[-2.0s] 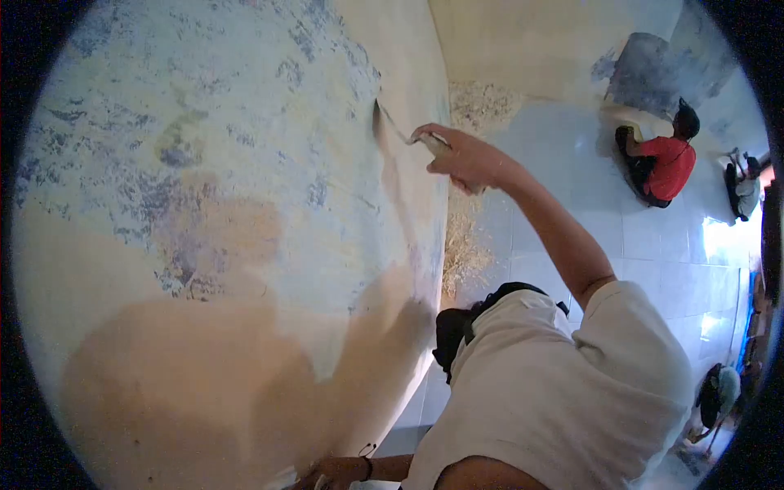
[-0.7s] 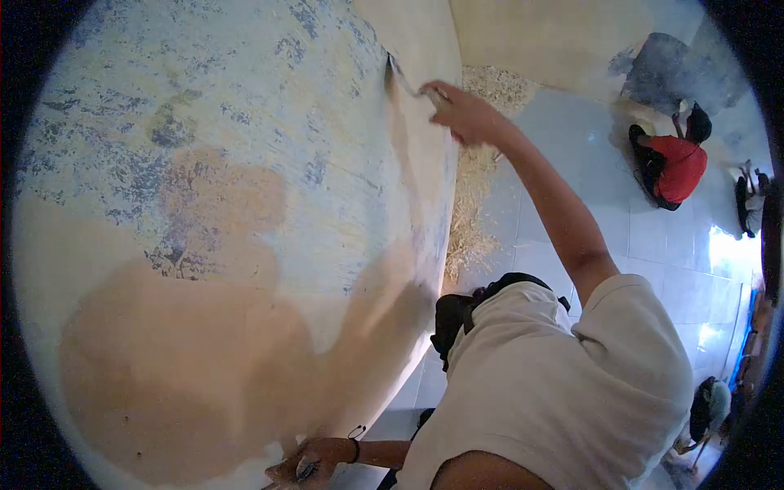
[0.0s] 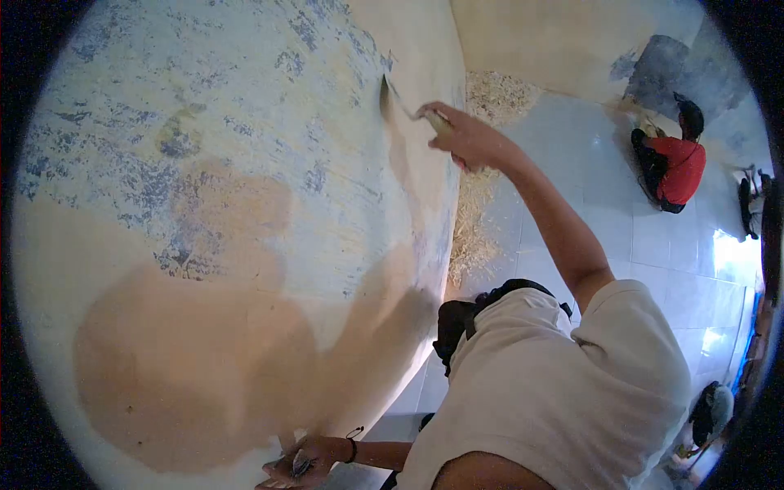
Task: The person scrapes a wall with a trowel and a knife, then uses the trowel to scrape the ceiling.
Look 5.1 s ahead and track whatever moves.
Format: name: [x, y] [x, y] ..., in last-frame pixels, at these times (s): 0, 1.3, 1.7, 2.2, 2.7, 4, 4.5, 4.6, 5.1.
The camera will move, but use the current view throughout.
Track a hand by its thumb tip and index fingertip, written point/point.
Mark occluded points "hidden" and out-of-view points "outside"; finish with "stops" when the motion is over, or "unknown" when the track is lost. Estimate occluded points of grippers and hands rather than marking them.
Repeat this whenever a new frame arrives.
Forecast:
metal trowel with pale handle: [412, 115] [418, 84] [402, 196] [414, 202] [426, 219] [406, 191] [412, 191] [410, 200] [410, 186]
left hand: [280, 465]/[261, 472] [281, 459]/[258, 470] [280, 459]/[262, 466] [289, 453]/[263, 464] [294, 442]/[266, 465] [285, 460]/[261, 462] unknown
right hand: [434, 142]/[423, 115] [433, 107]/[425, 85] [424, 232]/[418, 199] [441, 232]/[426, 205] [445, 249]/[444, 226] [421, 215]/[419, 191] [432, 222]/[422, 189] [432, 230]/[421, 197] [435, 215]/[423, 184]

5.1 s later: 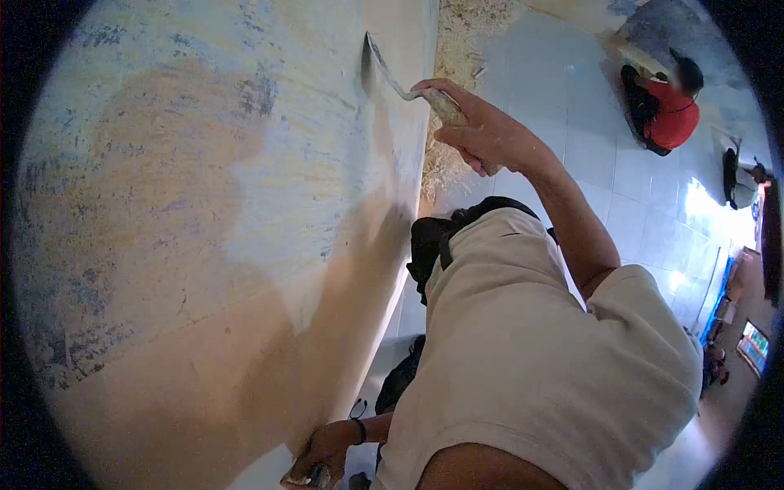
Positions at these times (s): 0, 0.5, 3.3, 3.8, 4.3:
metal trowel with pale handle: [405, 96] [409, 107] [404, 64] [405, 42] [402, 36]
right hand: [444, 137]/[423, 94] [446, 142]/[425, 94] [434, 99]/[417, 55] [434, 82]/[418, 41] [431, 67]/[416, 27]

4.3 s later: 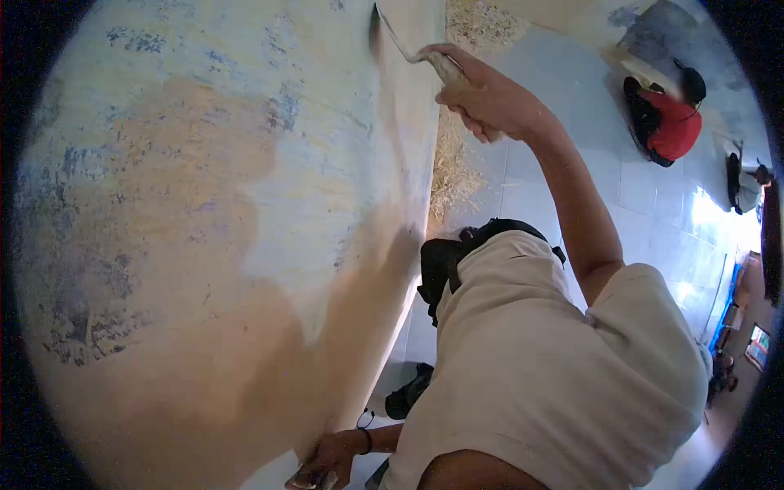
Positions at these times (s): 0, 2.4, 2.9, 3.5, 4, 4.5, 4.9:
metal trowel with pale handle: [412, 59] [414, 23] [408, 29] [415, 3] [416, 157] [431, 173] [430, 141]
dark-bladed knife: hidden hidden hidden [328, 480] [322, 470] [323, 456] [328, 454]
right hand: [438, 88]/[424, 50] [442, 53]/[431, 20] [436, 58]/[420, 26] [427, 33]/[421, 5] [436, 201]/[434, 170] [447, 201]/[440, 189] [447, 177]/[437, 140]

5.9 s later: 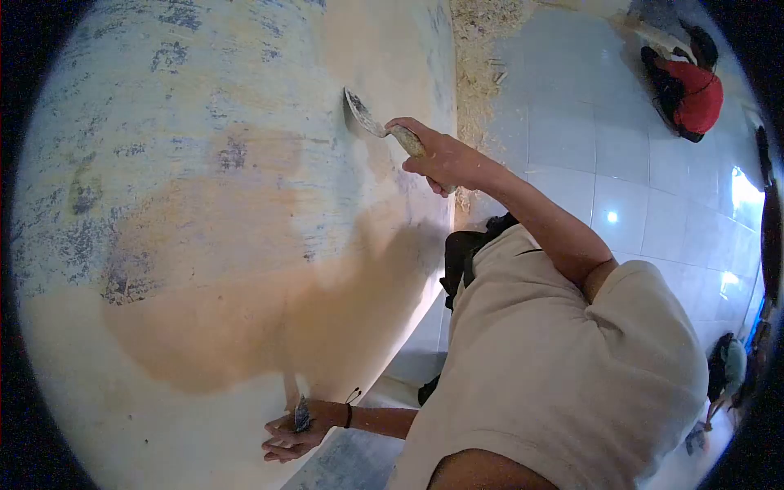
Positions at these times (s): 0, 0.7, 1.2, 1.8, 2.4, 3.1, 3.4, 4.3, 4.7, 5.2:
metal trowel with pale handle: [379, 132] [381, 134] [378, 127] [378, 136] [379, 128] [380, 122] [379, 101] [376, 102] [379, 103] [375, 94]
right hand: [410, 170]/[393, 132] [414, 169]/[394, 131] [412, 164]/[391, 128] [413, 168]/[390, 131] [413, 159]/[393, 122] [414, 150]/[392, 113] [408, 132]/[388, 98] [408, 133]/[389, 98] [411, 133]/[391, 96] [403, 124]/[384, 90]

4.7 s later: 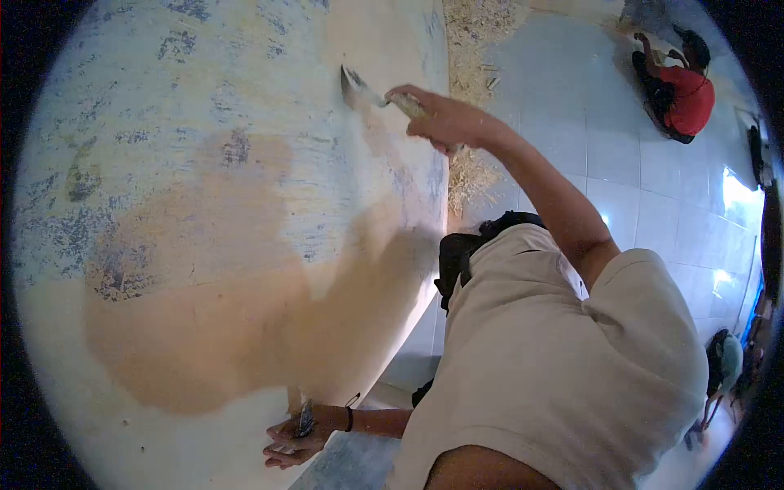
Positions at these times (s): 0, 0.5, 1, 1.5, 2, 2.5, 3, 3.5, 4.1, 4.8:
metal trowel with pale handle: [381, 103] [377, 94] [378, 80] [374, 88] [375, 70] [374, 67] [373, 64] [372, 44] [392, 114] [444, 179]
right hand: [413, 132]/[393, 97] [404, 124]/[385, 91] [402, 109]/[384, 77] [400, 116]/[384, 84] [400, 96]/[384, 65] [397, 95]/[382, 64] [399, 89]/[382, 58] [395, 69]/[382, 42] [403, 144]/[406, 115] [457, 200]/[462, 188]

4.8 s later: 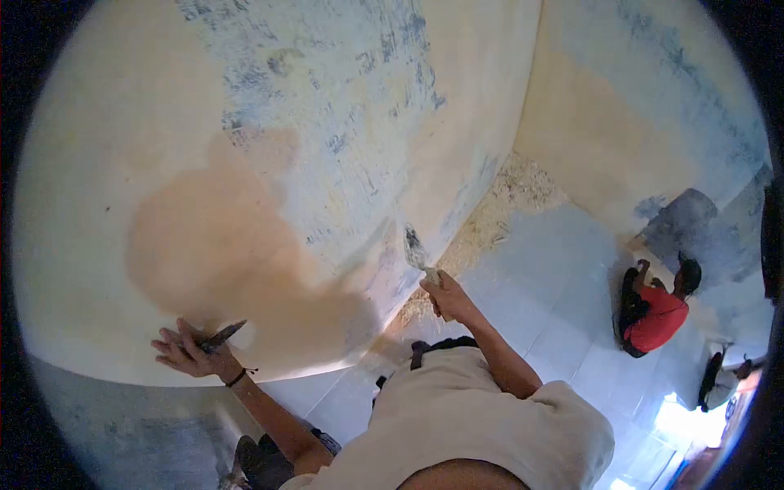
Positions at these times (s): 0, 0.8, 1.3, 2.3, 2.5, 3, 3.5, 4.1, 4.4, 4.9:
metal trowel with pale handle: [423, 266] [505, 273] [493, 188] [442, 191] [440, 200] [437, 193] [431, 189] [437, 197] stops
dark-bladed knife: [219, 337] [247, 172] [238, 34] hidden hidden hidden hidden hidden hidden hidden
left hand: [194, 323]/[178, 318] [201, 198]/[183, 133] [206, 38]/[195, 5] [200, 26]/outside [211, 20]/outside [220, 24]/outside [226, 26]/outside [226, 28]/outside [232, 27]/outside [237, 27]/outside
right hand: [422, 284]/[430, 281] [506, 283]/[503, 286] [506, 198]/[501, 211] [453, 198]/[458, 212] [451, 209]/[456, 219] [447, 204]/[451, 211] [442, 202]/[446, 209] [447, 209]/[452, 216] [450, 204]/[455, 215] [448, 202]/[452, 212]

